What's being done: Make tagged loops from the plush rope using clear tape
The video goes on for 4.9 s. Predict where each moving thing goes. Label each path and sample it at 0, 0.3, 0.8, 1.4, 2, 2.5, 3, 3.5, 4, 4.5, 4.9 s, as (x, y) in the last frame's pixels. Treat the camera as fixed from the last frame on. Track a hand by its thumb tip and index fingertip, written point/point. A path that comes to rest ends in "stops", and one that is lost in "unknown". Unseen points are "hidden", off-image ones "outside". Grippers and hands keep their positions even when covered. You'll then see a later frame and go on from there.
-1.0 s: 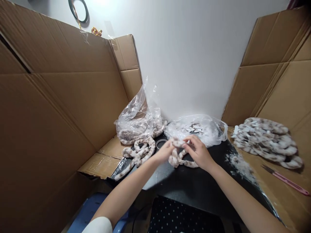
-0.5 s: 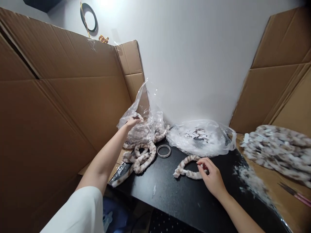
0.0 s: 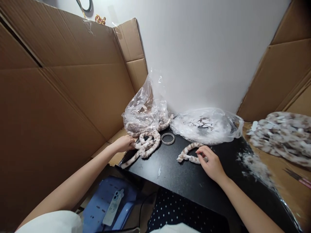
white and brown plush rope piece: (140, 143) (131, 128) (173, 118) (187, 136) (181, 137) (191, 142) (191, 142) (193, 144) stops
left hand: (134, 148)/(133, 146) (129, 119)/(128, 124) (173, 117)/(166, 119) (175, 130)/(173, 133) (173, 131)/(172, 134) (189, 144)/(186, 149) (189, 143)/(187, 149) (191, 145)/(189, 151) (189, 142)/(186, 149) stops
right hand: (200, 154)/(197, 155) (202, 152)/(200, 154) (182, 140)/(183, 133) (200, 136)/(204, 141) (182, 150)/(180, 147) (192, 142)/(193, 141) (191, 143)/(191, 143) (190, 145)/(190, 144) (188, 147)/(188, 140) (190, 146)/(190, 146) (190, 146)/(188, 148)

